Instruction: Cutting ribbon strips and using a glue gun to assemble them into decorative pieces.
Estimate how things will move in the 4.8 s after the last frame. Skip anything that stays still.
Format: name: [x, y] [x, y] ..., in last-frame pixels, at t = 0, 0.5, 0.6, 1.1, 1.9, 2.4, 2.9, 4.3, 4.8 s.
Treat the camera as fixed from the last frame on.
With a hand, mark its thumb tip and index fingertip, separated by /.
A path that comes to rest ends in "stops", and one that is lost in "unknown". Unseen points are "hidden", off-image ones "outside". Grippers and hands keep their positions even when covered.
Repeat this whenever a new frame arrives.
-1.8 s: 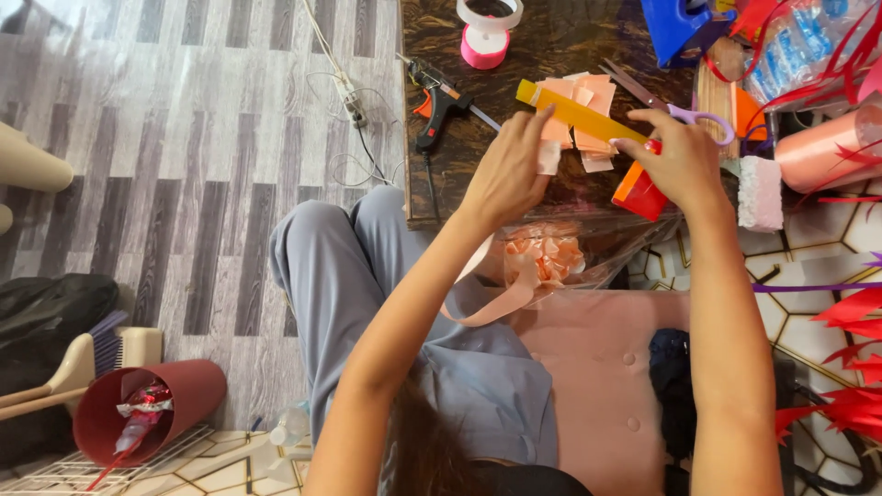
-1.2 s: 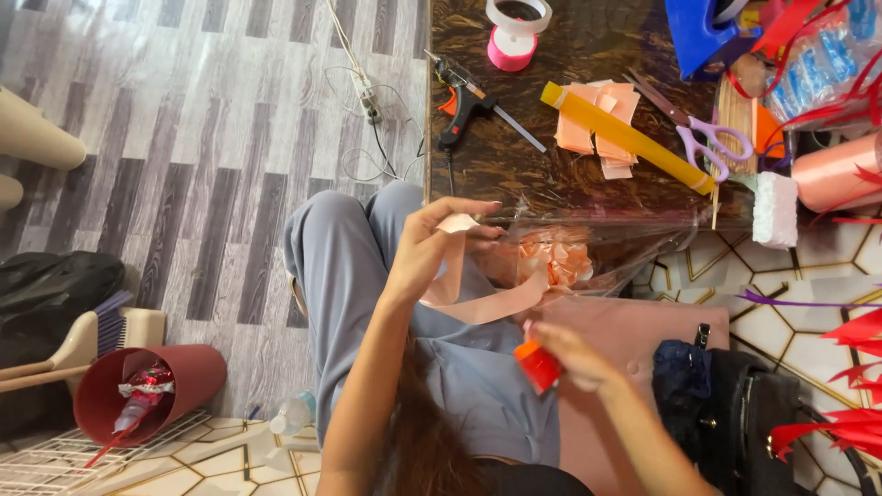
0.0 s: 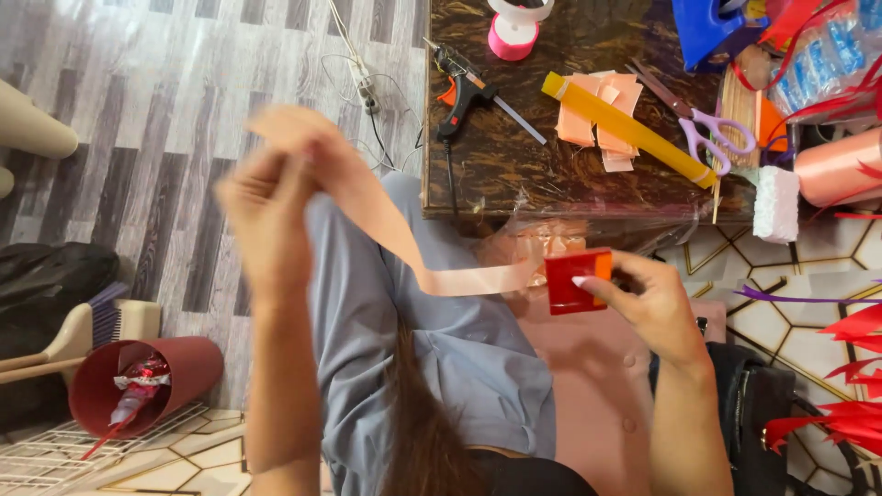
red and orange card: [579, 281] [458, 254] [459, 257] [472, 257] [466, 246] [470, 242] [467, 244] [478, 207] [487, 212]
long peach satin ribbon: [393, 234] [418, 219] [433, 219] [467, 301] [474, 296] [476, 297] [476, 276] [469, 243] [477, 249]
left hand: [305, 136]/[316, 140] [408, 229]/[452, 266] [422, 234]/[461, 249] [462, 259]/[482, 236] [460, 250]/[469, 222] [467, 258]/[471, 227] [463, 273]/[479, 267] [468, 253]/[466, 237] [467, 243]/[470, 247]
right hand: [580, 282]/[578, 266] [457, 256]/[477, 233] [463, 257]/[485, 231] [466, 267]/[479, 214] [465, 238]/[463, 216] [469, 226]/[458, 219] [471, 259]/[461, 253] [477, 228]/[480, 212] [485, 225]/[493, 209]

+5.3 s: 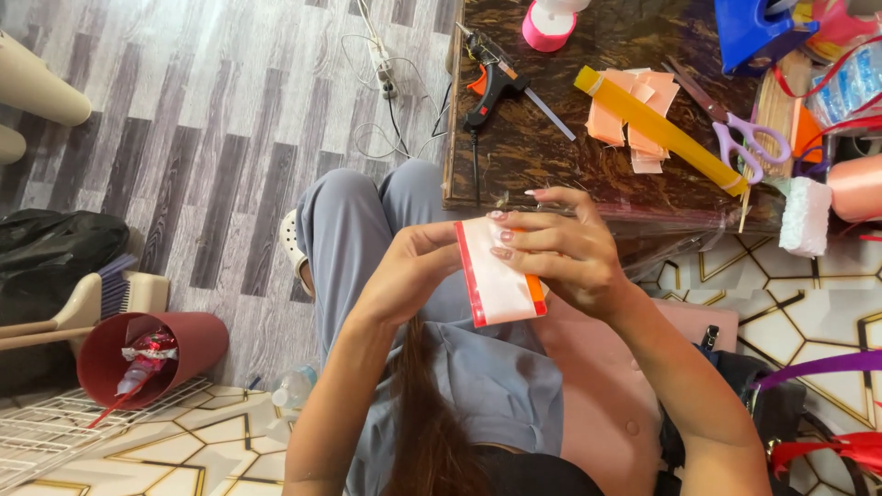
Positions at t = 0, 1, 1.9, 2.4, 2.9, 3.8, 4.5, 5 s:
red and orange card: [499, 271] [507, 214] [537, 185] [535, 186] [523, 238] [569, 268] [507, 230] [512, 238]
long peach satin ribbon: [499, 273] [508, 234] [530, 199] [517, 223] [520, 245] [566, 271] [505, 237] [511, 243]
left hand: [478, 245]/[497, 230] [497, 202]/[514, 172] [509, 250]/[511, 210] [515, 233]/[523, 220] [516, 266]/[530, 262] [539, 319]/[549, 297] [496, 270]/[494, 260] [498, 274]/[496, 264]
right hand: [510, 261]/[499, 261] [509, 227]/[509, 205] [539, 189]/[532, 165] [535, 195]/[539, 177] [538, 249]/[530, 244] [590, 273]/[568, 283] [580, 217]/[570, 202] [525, 202]/[530, 187]

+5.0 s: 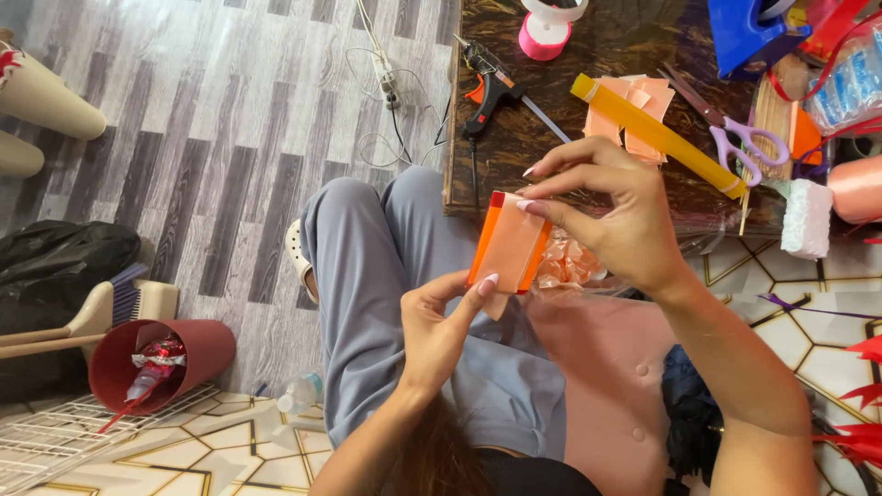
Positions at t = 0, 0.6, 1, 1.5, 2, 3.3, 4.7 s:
red and orange card: [511, 242] [506, 234] [511, 233] [493, 217] [500, 220] [457, 264] [495, 245]
long peach satin ribbon: [510, 248] [506, 240] [510, 239] [491, 226] [498, 227] [459, 279] [493, 256]
left hand: [499, 279]/[496, 269] [503, 267]/[506, 259] [501, 268]/[504, 260] [478, 255]/[492, 264] [486, 258]/[497, 261] [467, 282]/[478, 296] [498, 291]/[507, 281]
right hand: [522, 207]/[527, 193] [513, 260]/[507, 260] [519, 316]/[504, 317] [692, 253]/[686, 246] [779, 259]/[782, 258] [467, 253]/[447, 250] [499, 238]/[491, 241]

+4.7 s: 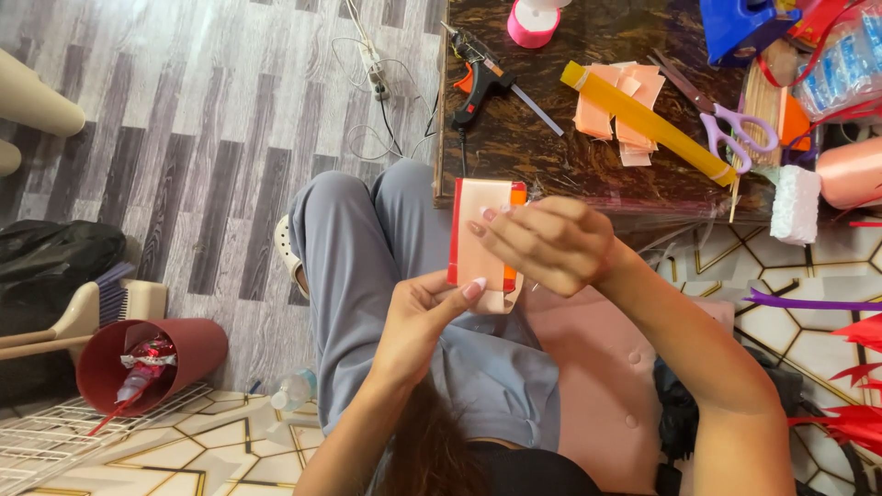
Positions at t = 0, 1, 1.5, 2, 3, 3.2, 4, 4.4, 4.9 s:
red and orange card: [487, 234] [519, 220] [617, 176] [616, 174] [545, 215] [540, 222] [522, 211] [545, 212] [529, 249]
long peach satin ribbon: [485, 245] [507, 246] [564, 224] [588, 222] [541, 222] [534, 237] [520, 216] [516, 252] [527, 257]
left hand: [491, 281]/[500, 270] [510, 271]/[519, 271] [551, 288]/[560, 298] [543, 339]/[566, 311] [521, 297]/[548, 283] [520, 299]/[543, 284] [510, 266]/[515, 290] [506, 266]/[515, 267] [511, 292]/[521, 279]
right hand: [491, 227]/[483, 230] [527, 229]/[533, 219] [636, 176]/[628, 163] [636, 159]/[636, 193] [568, 234]/[546, 226] [560, 244]/[542, 234] [571, 239]/[558, 169] [546, 233]/[549, 211] [558, 255]/[539, 251]

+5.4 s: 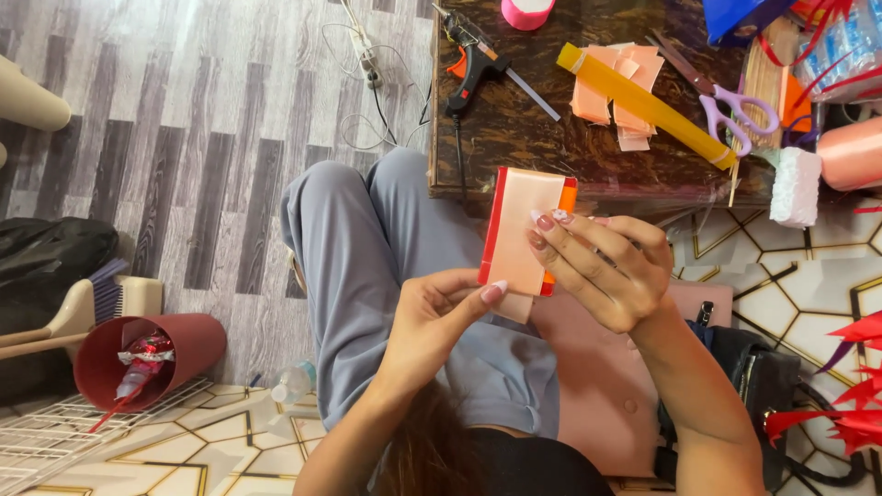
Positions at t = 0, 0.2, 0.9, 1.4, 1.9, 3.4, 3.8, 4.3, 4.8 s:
red and orange card: [528, 231] [518, 219] [522, 224] [493, 250] [498, 236] [526, 225] [513, 239] [500, 221] [514, 214]
long peach satin ribbon: [524, 241] [515, 231] [502, 249] [492, 253] [495, 242] [517, 251] [509, 250] [498, 236] [506, 241]
left hand: [503, 286]/[511, 272] [498, 271]/[503, 258] [500, 257]/[510, 234] [490, 279]/[504, 270] [496, 293]/[507, 267] [509, 280]/[523, 267] [498, 300]/[513, 278] [488, 275]/[500, 270] [493, 260]/[502, 247]
right hand: [554, 247]/[536, 242] [553, 219]/[556, 211] [515, 232]/[511, 215] [512, 248]/[499, 240] [510, 233]/[494, 225] [549, 239]/[540, 215] [544, 253]/[525, 238] [536, 224]/[524, 211] [518, 236]/[518, 197]

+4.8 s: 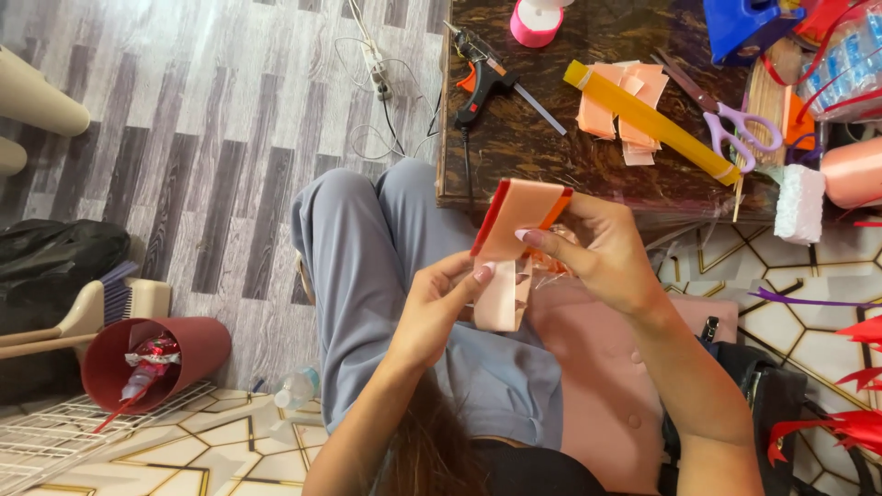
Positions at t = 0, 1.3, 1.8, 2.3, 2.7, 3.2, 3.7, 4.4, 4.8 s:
red and orange card: [520, 220] [508, 232] [546, 232] [521, 255] [517, 239] [522, 231] [549, 245] [527, 242] [518, 228]
long peach satin ribbon: [511, 247] [506, 246] [524, 262] [518, 260] [513, 247] [518, 249] [546, 256] [524, 252] [515, 241]
left hand: [498, 265]/[507, 253] [502, 287]/[513, 272] [521, 287]/[531, 260] [508, 321]/[525, 291] [507, 295]/[520, 273] [505, 276]/[513, 260] [529, 302]/[546, 293] [506, 297]/[520, 296] [506, 282]/[516, 281]
right hand: [523, 242]/[523, 203] [553, 237]/[561, 174] [548, 236]/[552, 225] [554, 273]/[534, 261] [546, 260]/[528, 249] [519, 250]/[521, 230] [556, 262]/[546, 247] [549, 236]/[551, 219] [529, 257]/[516, 220]

